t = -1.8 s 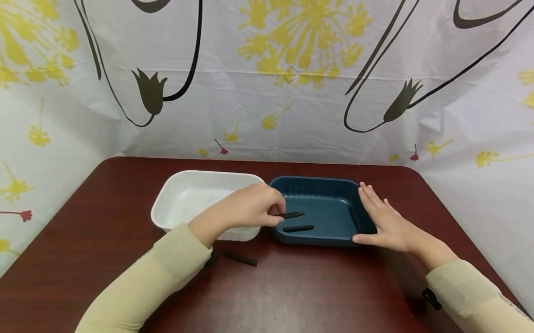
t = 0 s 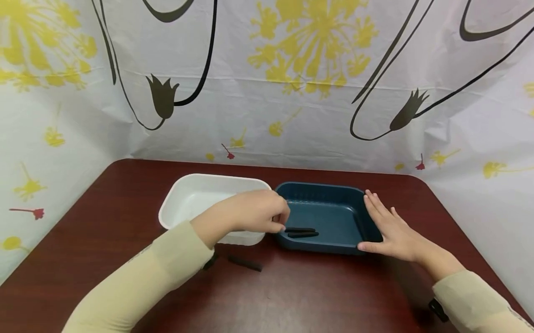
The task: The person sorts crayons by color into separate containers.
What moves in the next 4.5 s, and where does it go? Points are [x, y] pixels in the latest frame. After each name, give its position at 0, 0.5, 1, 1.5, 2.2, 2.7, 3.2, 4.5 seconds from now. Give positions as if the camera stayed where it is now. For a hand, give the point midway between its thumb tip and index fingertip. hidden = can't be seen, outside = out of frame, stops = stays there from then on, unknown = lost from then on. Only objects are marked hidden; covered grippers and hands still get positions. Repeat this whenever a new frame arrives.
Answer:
black crayon: [245, 264] [246, 263] [247, 263] [248, 265] [252, 274] [258, 270] [276, 260] hidden
left hand: [288, 231] [268, 255] [253, 266] [256, 269] [253, 277] [261, 273] [281, 262] unknown

